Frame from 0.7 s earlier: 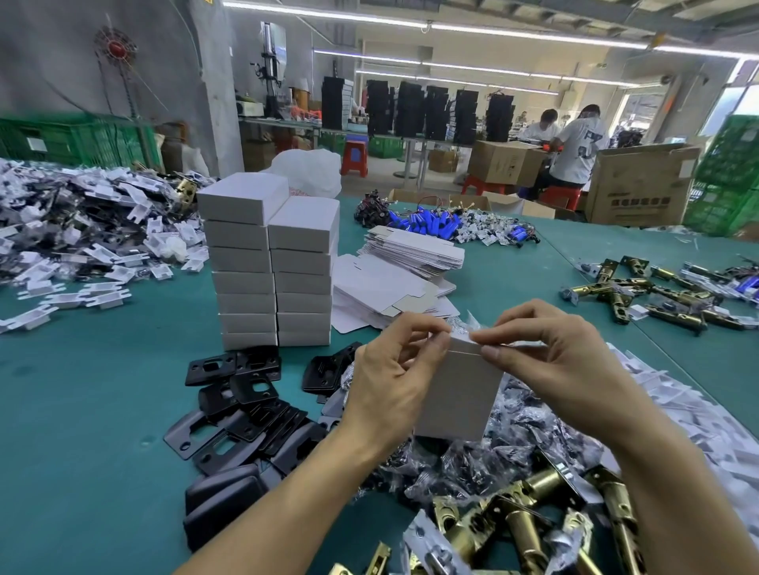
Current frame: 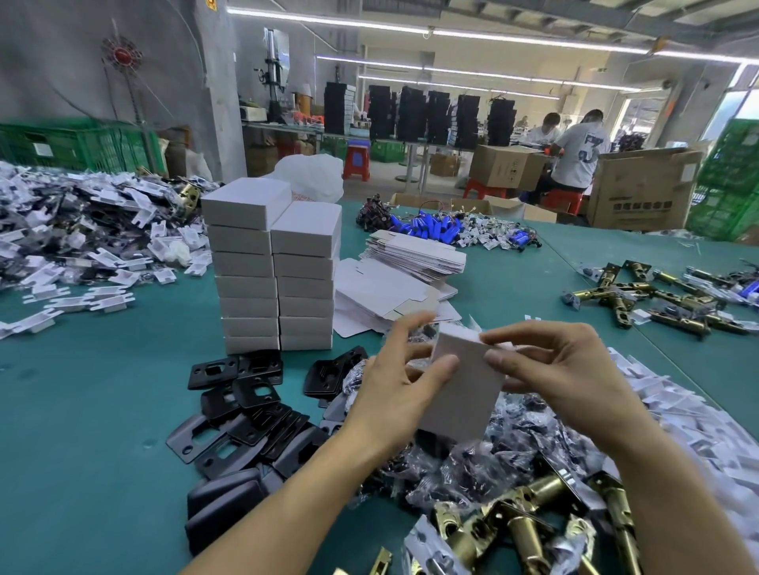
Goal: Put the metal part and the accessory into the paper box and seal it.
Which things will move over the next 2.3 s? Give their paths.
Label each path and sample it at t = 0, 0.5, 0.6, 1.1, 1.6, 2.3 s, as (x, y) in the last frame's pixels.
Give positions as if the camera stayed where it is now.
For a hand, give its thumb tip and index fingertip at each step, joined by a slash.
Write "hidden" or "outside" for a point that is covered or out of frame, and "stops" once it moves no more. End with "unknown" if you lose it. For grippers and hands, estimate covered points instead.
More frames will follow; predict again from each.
small white paper box: (463, 383) (406, 333) (399, 330) (477, 316) (316, 196) (303, 202)
left hand: (457, 351)/(448, 319) (376, 310)/(378, 317) (359, 305)/(367, 320) (452, 322)/(459, 360) (317, 193)/(342, 230) (318, 195)/(335, 219)
right hand: (487, 358)/(481, 341) (451, 322)/(455, 297) (443, 323)/(444, 297) (535, 297)/(530, 287) (466, 324)/(461, 306) (457, 334)/(448, 319)

